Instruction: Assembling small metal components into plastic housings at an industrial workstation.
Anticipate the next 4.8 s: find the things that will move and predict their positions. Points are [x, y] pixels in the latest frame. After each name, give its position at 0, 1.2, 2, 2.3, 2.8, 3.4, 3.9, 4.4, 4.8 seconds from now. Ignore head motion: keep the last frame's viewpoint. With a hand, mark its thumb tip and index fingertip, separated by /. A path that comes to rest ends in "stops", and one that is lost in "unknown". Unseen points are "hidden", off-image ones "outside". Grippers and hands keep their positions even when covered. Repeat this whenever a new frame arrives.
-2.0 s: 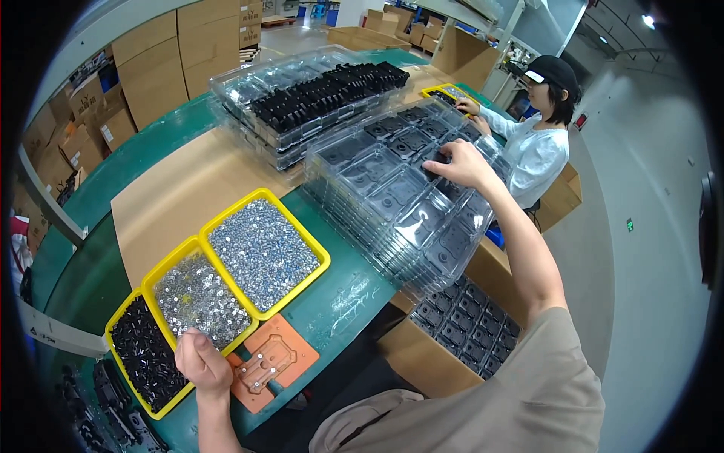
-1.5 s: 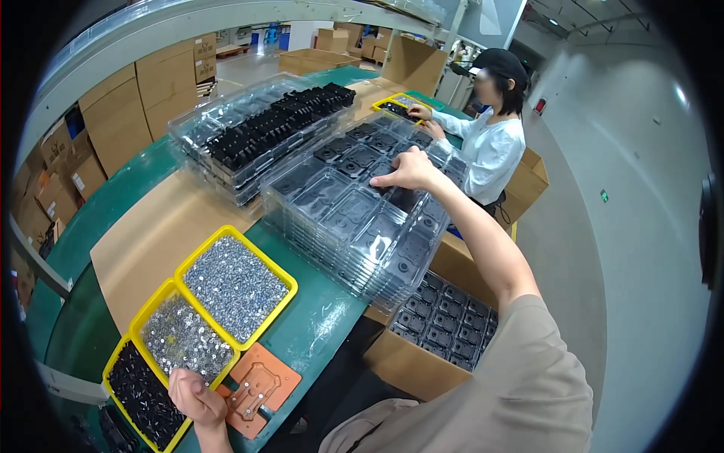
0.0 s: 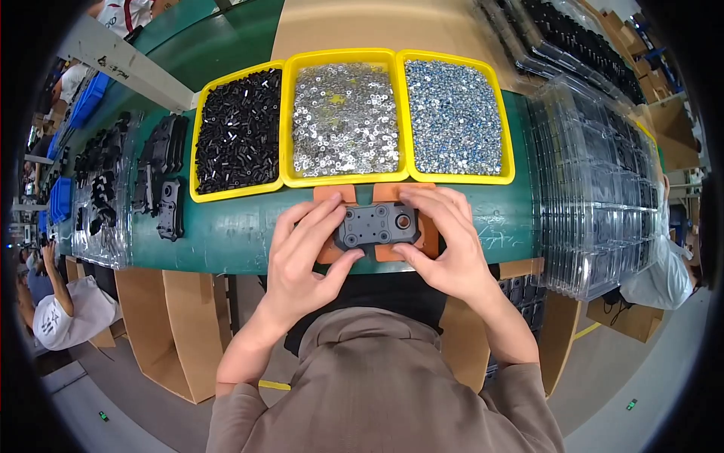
left hand: [352, 253]/[345, 212] [351, 141]/[356, 134] [347, 143]/[350, 140] [346, 136]/[351, 128] [343, 216]/[345, 209] [347, 216]/[351, 212] [348, 216]/[352, 211] [344, 220]/[345, 209] [349, 133]/[347, 122]
right hand: [401, 250]/[400, 202] [382, 134]/[375, 130] [383, 136]/[378, 129] [383, 138]/[377, 132] [403, 202]/[399, 197] [389, 212]/[383, 206] [390, 231]/[384, 212] [388, 231]/[385, 212] [380, 141]/[377, 129]

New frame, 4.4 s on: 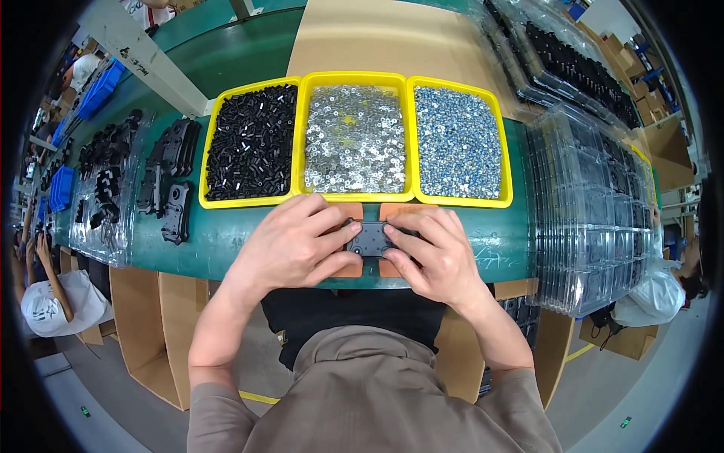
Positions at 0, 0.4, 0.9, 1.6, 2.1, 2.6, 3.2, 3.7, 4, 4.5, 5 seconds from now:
left hand: [348, 240]/[351, 229] [357, 156]/[355, 146] [355, 148]/[359, 145] [345, 146]/[352, 138] [354, 143]/[357, 138] [351, 253]/[355, 245] [354, 270]/[359, 257] [235, 148]/[235, 139] [241, 145]/[244, 134] [219, 152]/[222, 149] [246, 149]/[250, 137]
right hand: [390, 252]/[388, 234] [385, 166]/[383, 154] [389, 157]/[385, 152] [396, 157]/[391, 151] [394, 157]/[389, 149] [397, 256]/[391, 251] [396, 267]/[390, 257] [312, 201]/[313, 197] [263, 154]/[263, 153] [253, 165]/[256, 162] [415, 208]/[407, 196]

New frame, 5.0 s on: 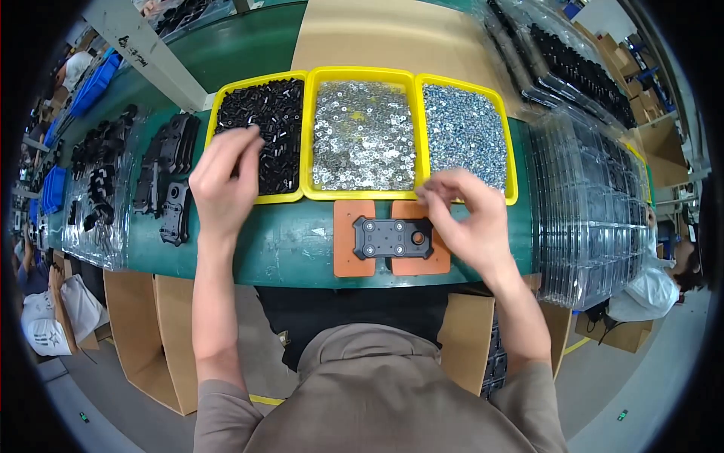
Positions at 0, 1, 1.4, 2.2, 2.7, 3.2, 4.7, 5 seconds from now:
left hand: [248, 142]/[253, 129] [354, 235]/[361, 225] [349, 234]/[361, 220] [344, 231]/[356, 216] [349, 231]/[360, 216] [354, 232]/[364, 218] [355, 239]/[369, 224] [358, 235]/[377, 216]
right hand: [426, 203]/[419, 192] [391, 231]/[392, 219] [376, 247]/[385, 224] [372, 232]/[381, 216] [374, 233]/[384, 218] [376, 238]/[380, 218] [383, 256]/[385, 223] [398, 238]/[402, 222]

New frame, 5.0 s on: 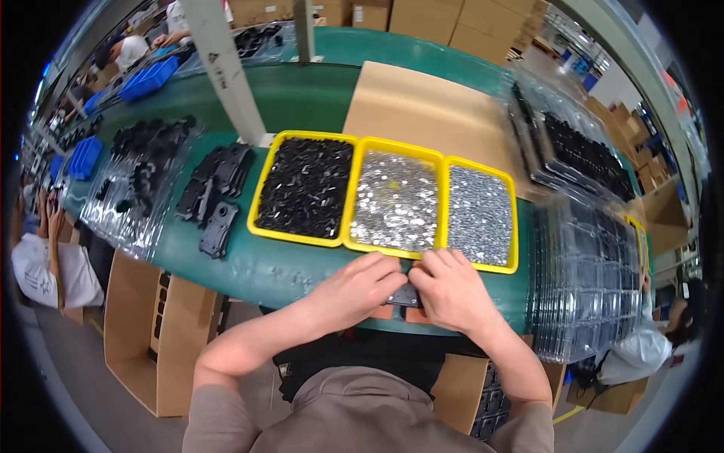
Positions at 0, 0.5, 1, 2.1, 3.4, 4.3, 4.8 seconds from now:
left hand: [379, 284]/[398, 271] [294, 185]/[294, 176] [284, 174]/[286, 166] [378, 305]/[379, 300] [378, 309]/[398, 292] [372, 302]/[391, 289] [368, 302]/[385, 290]
right hand: [411, 293]/[417, 279] [320, 208]/[323, 205] [309, 201]/[309, 194] [416, 307]/[413, 299] [404, 306]/[412, 299] [397, 302]/[403, 292] [394, 303]/[398, 292]

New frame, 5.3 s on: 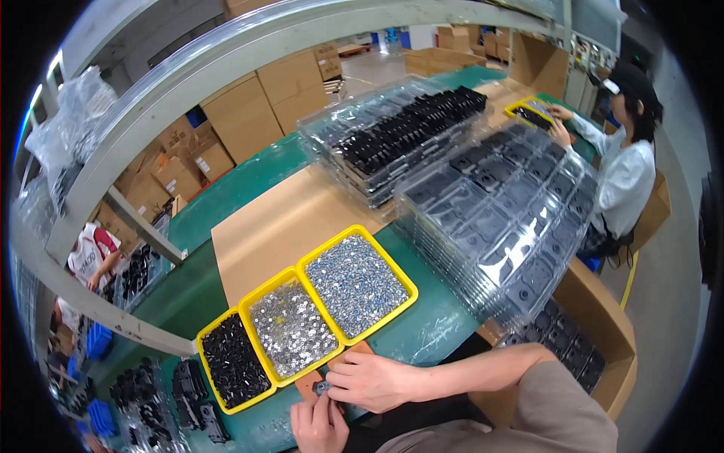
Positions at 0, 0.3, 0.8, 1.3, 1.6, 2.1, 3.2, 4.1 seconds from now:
left hand: [334, 405]/[331, 390] [330, 402]/[331, 390] [333, 400]/[328, 388] [332, 383]/[331, 372] [332, 389]/[330, 372] [331, 389]/[316, 362] [328, 305]/[329, 297] [323, 321]/[325, 314]
right hand: [348, 391]/[343, 384] [346, 392]/[340, 386] [352, 385]/[346, 376] [350, 369]/[350, 365] [354, 368]/[352, 360] [384, 392]/[374, 322] [340, 293]/[341, 292] [346, 287]/[343, 283]

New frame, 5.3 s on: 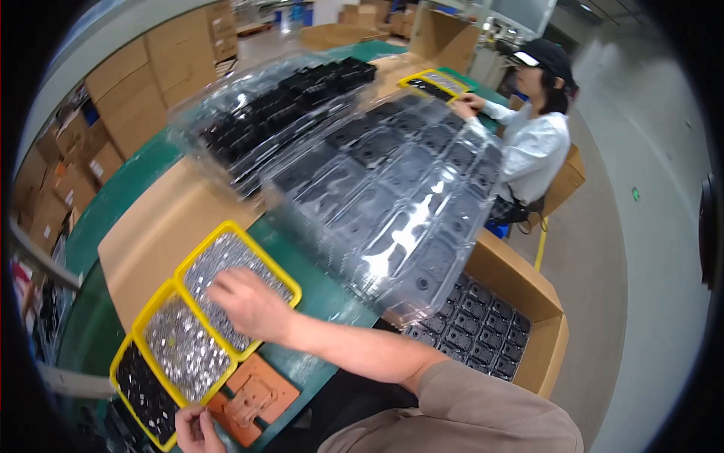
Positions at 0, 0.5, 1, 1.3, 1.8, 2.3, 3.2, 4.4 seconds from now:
left hand: [204, 408]/[203, 403] [237, 408]/[234, 403] [241, 403]/[239, 398] [241, 403]/[237, 394] [242, 406]/[235, 395] [219, 366]/[217, 360] [221, 318]/[218, 317] [259, 413]/[254, 407]
right hand: [230, 299]/[221, 294] [253, 364]/[241, 362] [265, 381]/[256, 379] [265, 381]/[256, 377] [269, 377]/[255, 376] [235, 295]/[227, 290] [247, 275]/[236, 270] [280, 391]/[271, 392]

